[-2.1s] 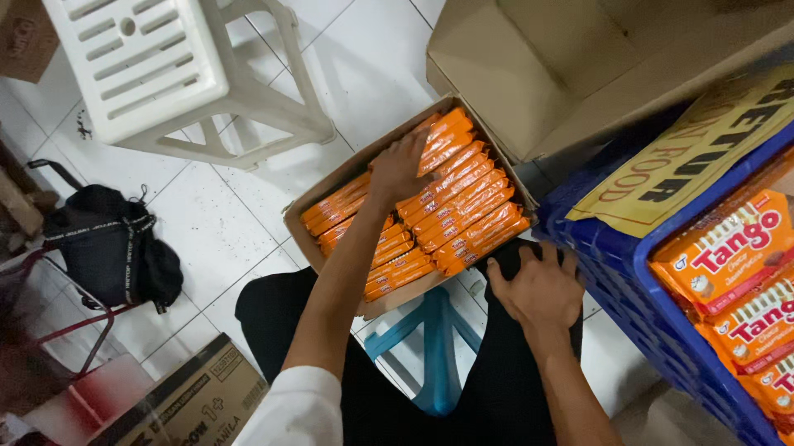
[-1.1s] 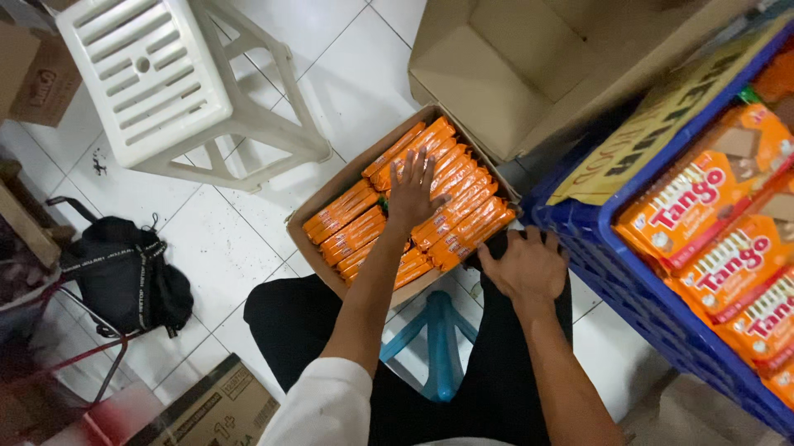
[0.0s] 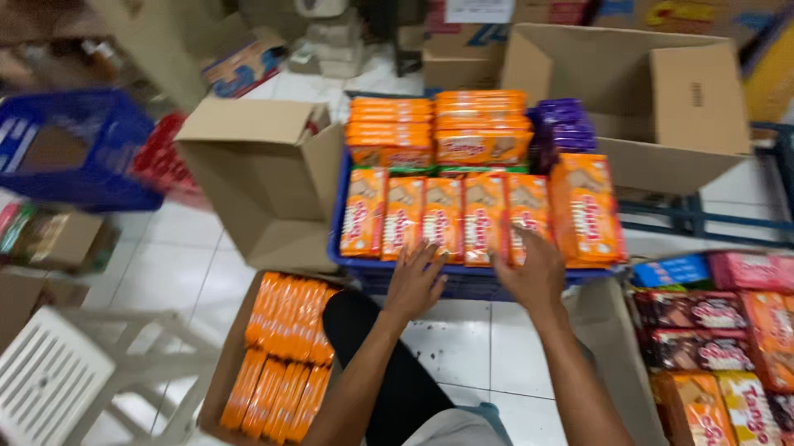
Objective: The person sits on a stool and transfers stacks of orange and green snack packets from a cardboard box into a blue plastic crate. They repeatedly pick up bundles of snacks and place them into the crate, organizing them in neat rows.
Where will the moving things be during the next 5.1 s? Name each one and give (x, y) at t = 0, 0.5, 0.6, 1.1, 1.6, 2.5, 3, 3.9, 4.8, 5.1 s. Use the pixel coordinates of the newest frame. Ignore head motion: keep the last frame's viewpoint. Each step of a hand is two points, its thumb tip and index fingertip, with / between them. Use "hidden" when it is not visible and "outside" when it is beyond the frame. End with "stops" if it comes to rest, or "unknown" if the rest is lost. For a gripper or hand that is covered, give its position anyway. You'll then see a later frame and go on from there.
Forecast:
stack of orange Tango wafer packets: (586, 208) (585, 201) (584, 199) (594, 194) (498, 229) (242, 333) (286, 390) (299, 397) stops
left hand: (446, 278)/(449, 256) (479, 276)/(484, 243) (476, 276)/(482, 242) (474, 279)/(479, 242) (479, 236)/(467, 200) (268, 356)/(231, 333) (310, 406)/(282, 385) (323, 405)/(295, 383) (329, 397)/(285, 382) (325, 403)/(289, 391)
right hand: (496, 252)/(512, 228) (561, 222)/(595, 184) (556, 229)/(592, 185) (576, 212)/(616, 174) (493, 258)/(533, 204) (342, 337)/(336, 300) (335, 335)/(339, 300) (340, 337)/(339, 299) (333, 334)/(334, 299) (330, 335)/(330, 300)

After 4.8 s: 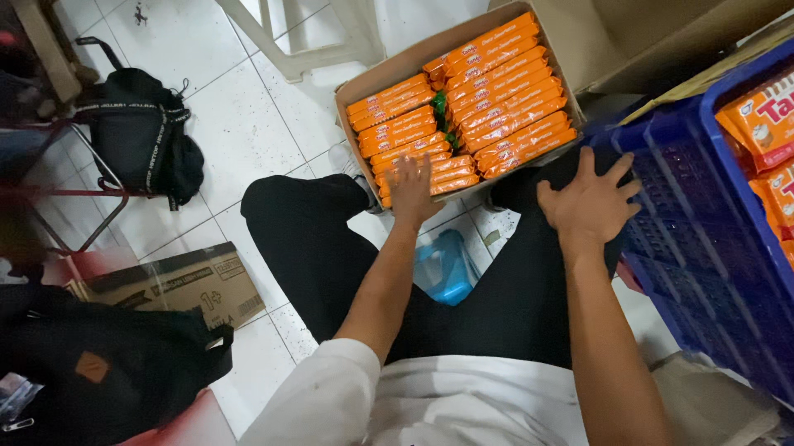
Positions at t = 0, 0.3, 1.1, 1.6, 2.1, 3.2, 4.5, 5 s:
stack of orange Tango wafer packets: outside outside outside outside outside outside (431, 99) (410, 145)
left hand: (443, 205)/(426, 153) (432, 205)/(418, 161) (462, 199)/(447, 167) (733, 250)/(781, 213) outside outside (425, 142)/(410, 84) (407, 174)/(409, 128)
right hand: (548, 185)/(589, 152) (546, 183)/(586, 148) (566, 201)/(605, 166) (682, 286)/(705, 267) outside outside (538, 191)/(574, 165) (533, 179)/(577, 161)

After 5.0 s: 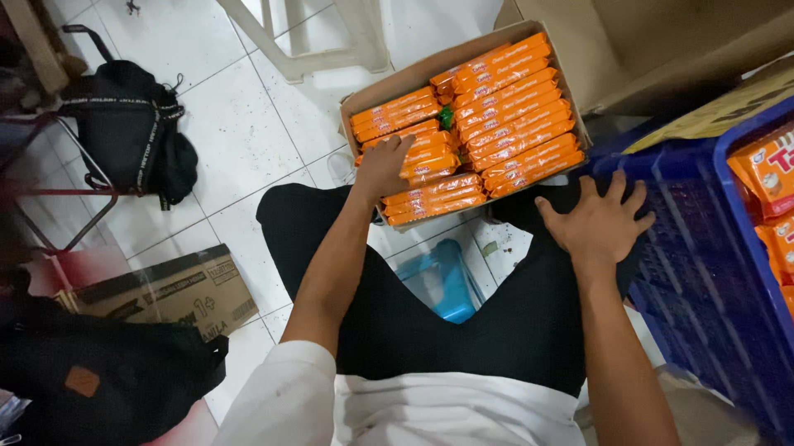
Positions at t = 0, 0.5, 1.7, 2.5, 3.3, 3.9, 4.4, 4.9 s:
stack of orange Tango wafer packets: outside outside outside outside outside outside (555, 115) (419, 108)
left hand: (410, 184)/(413, 139) (427, 181)/(426, 140) (458, 192)/(458, 157) (784, 223)/outside outside outside (532, 180)/(517, 94) (413, 140)/(402, 92)
right hand: (539, 200)/(583, 184) (535, 197)/(580, 182) (549, 194)/(570, 181) outside outside outside (618, 154)/(649, 96) (522, 185)/(563, 169)

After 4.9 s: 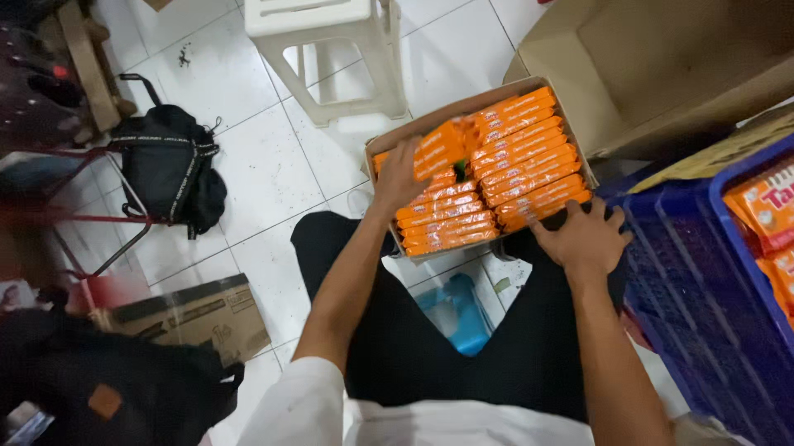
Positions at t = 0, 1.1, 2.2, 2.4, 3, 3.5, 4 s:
stack of orange Tango wafer packets: (434, 151) (429, 177) stops
left hand: (429, 179)/(420, 137) (447, 195)/(429, 160) (457, 209)/(456, 174) (499, 213)/(502, 194) (778, 242)/(792, 205) (786, 241)/outside (778, 238)/outside
right hand: (531, 222)/(568, 208) (529, 216)/(574, 203) (540, 208)/(565, 202) (561, 227)/(573, 216) outside outside outside

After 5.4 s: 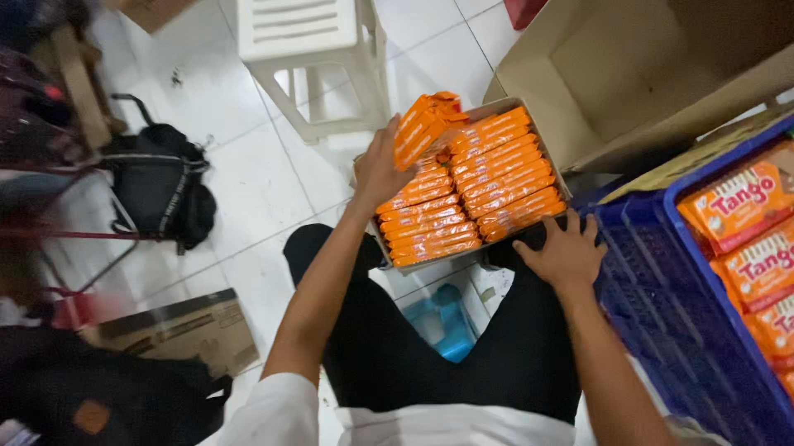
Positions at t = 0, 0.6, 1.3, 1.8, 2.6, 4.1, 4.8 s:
stack of orange Tango wafer packets: (424, 129) (403, 165) stops
left hand: (417, 170)/(399, 116) (399, 189)/(405, 147) (415, 190)/(412, 154) (437, 193)/(427, 160) (440, 203)/(438, 178) outside (770, 332)/outside
right hand: (518, 245)/(543, 221) (508, 235)/(534, 224) (518, 238)/(546, 228) (521, 237)/(551, 228) (525, 234)/(545, 224) outside outside

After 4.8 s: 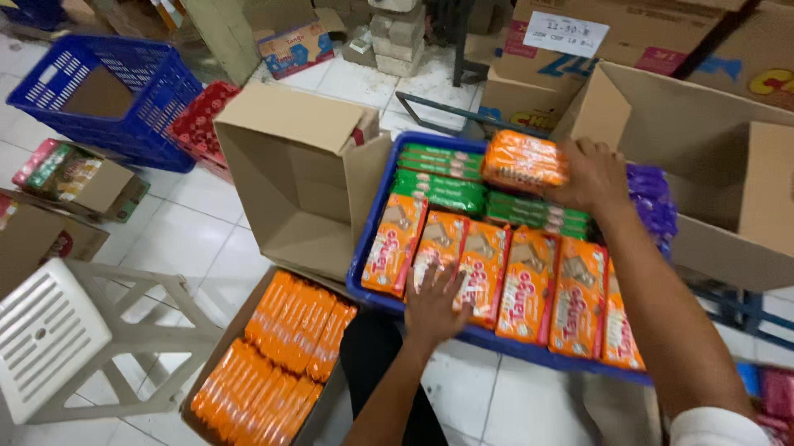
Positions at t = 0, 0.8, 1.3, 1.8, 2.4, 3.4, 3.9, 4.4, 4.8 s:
stack of orange Tango wafer packets: (531, 162) (296, 354) (197, 400) (181, 414) (203, 387) (208, 380) (203, 387) stops
left hand: (469, 303)/(465, 275) (315, 364)/(297, 331) (215, 405)/(187, 395) (189, 413)/(184, 419) (223, 400)/(199, 375) (229, 393)/(198, 368) (227, 395)/(192, 372) (331, 374)/(321, 353) (457, 350)/(460, 320)
right hand: (541, 192)/(564, 152) (314, 359)/(326, 324) (326, 377)/(340, 338) (336, 366)/(352, 337) (330, 367)/(346, 335) (331, 365)/(352, 333) (328, 361)/(350, 333) (357, 387)/(363, 341) (477, 367)/(474, 354)

